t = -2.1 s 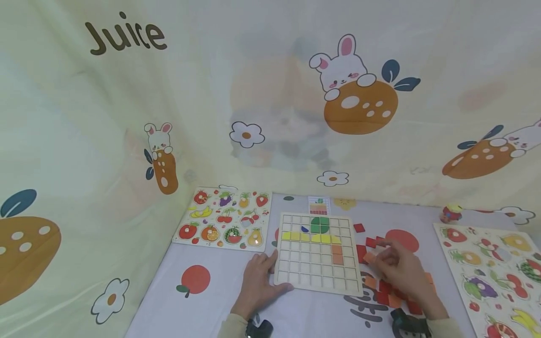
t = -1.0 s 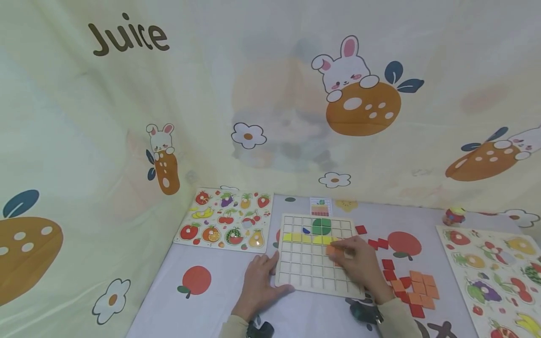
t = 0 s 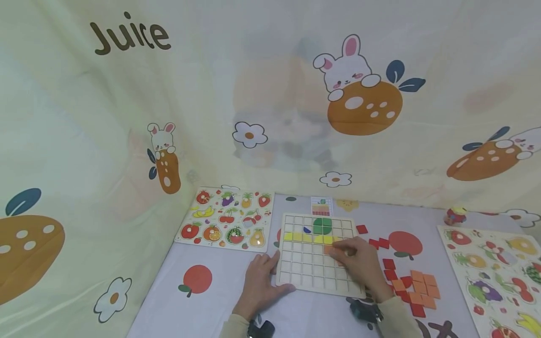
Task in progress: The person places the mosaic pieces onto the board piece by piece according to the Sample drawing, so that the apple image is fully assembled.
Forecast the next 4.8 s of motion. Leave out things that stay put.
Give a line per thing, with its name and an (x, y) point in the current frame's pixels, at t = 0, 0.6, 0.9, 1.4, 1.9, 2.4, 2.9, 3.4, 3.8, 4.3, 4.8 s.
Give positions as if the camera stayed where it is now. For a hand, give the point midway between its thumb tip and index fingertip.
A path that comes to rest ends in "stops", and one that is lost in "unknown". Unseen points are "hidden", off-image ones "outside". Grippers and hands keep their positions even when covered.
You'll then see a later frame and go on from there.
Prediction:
orange square tile: (373, 283) (373, 283) (373, 283) (373, 283) (373, 283) (373, 283) (373, 283) (366, 260) (341, 252) (330, 259) (329, 259)
right hand: (337, 244) (344, 245) (345, 247) (343, 253) (355, 249) (390, 269) (376, 280) (368, 253) (347, 248) (336, 255) (335, 256)

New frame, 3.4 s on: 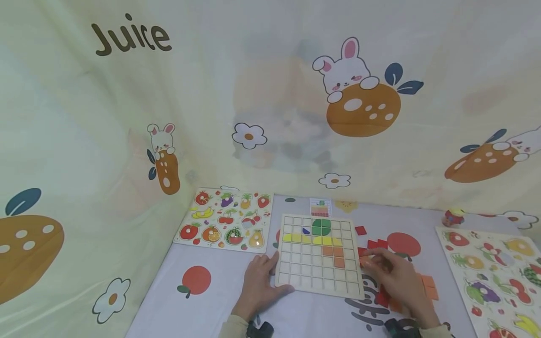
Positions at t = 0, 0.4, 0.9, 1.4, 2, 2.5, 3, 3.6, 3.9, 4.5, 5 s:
orange square tile: (365, 261) (340, 253) (329, 260) stops
orange square tile: (397, 285) (397, 285) (397, 285) (397, 285) (397, 285) (396, 285) (396, 285) (397, 285) (391, 265) (352, 240) (323, 245)
right hand: (366, 254) (346, 249) (334, 256) (334, 257) (387, 258) (398, 281) (398, 282) (398, 280) (391, 257) (359, 235) (330, 242)

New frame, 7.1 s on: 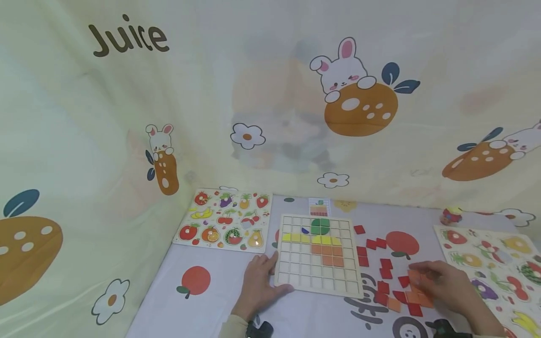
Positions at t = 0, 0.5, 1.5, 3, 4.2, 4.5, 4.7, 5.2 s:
orange square tile: (414, 275) (414, 277) (337, 250) (316, 258) stops
right hand: (412, 269) (412, 272) (343, 246) (324, 251) (368, 254) (410, 281) (412, 289) (405, 291)

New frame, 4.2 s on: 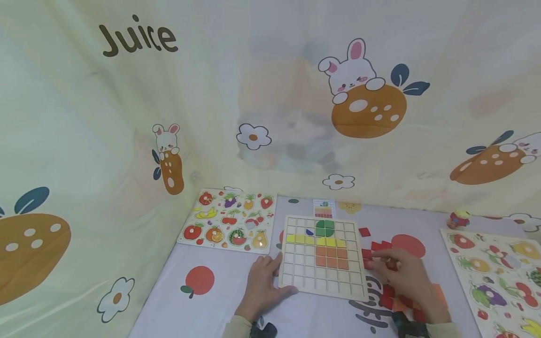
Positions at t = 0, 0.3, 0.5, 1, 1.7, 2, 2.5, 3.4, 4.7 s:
orange square tile: (399, 308) (399, 308) (399, 308) (399, 308) (400, 307) (405, 283) (368, 251) (314, 250) (310, 249)
right hand: (373, 256) (416, 285) (418, 293) (411, 295) (398, 301) (401, 275) (375, 246) (321, 246) (332, 245)

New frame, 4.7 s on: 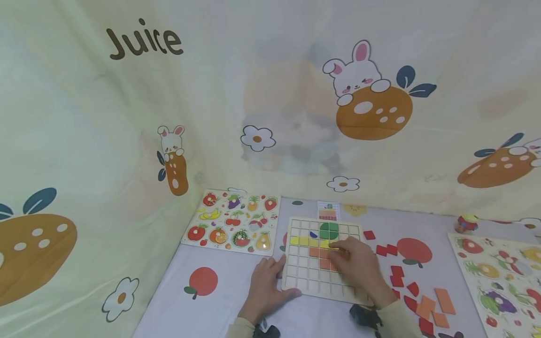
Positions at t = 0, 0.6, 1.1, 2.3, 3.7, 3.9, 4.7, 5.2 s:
orange square tile: (428, 303) (428, 303) (428, 303) (363, 248) (315, 261) stops
right hand: (336, 248) (421, 290) (423, 302) (368, 246) (320, 256) (320, 258) (369, 266) (422, 308)

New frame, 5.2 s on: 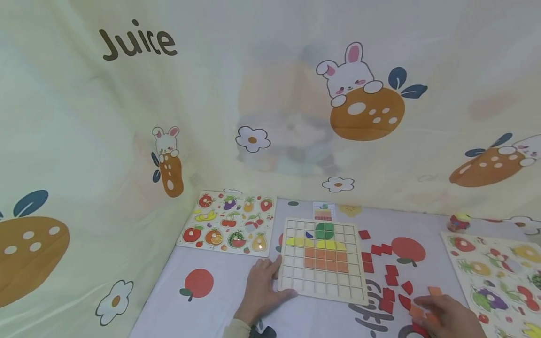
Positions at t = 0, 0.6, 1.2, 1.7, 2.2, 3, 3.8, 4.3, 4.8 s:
orange square tile: (417, 311) (419, 300) (387, 253) (323, 245) (301, 252) stops
right hand: (416, 307) (413, 292) (391, 247) (330, 241) (310, 248) (307, 248) (398, 269) unknown

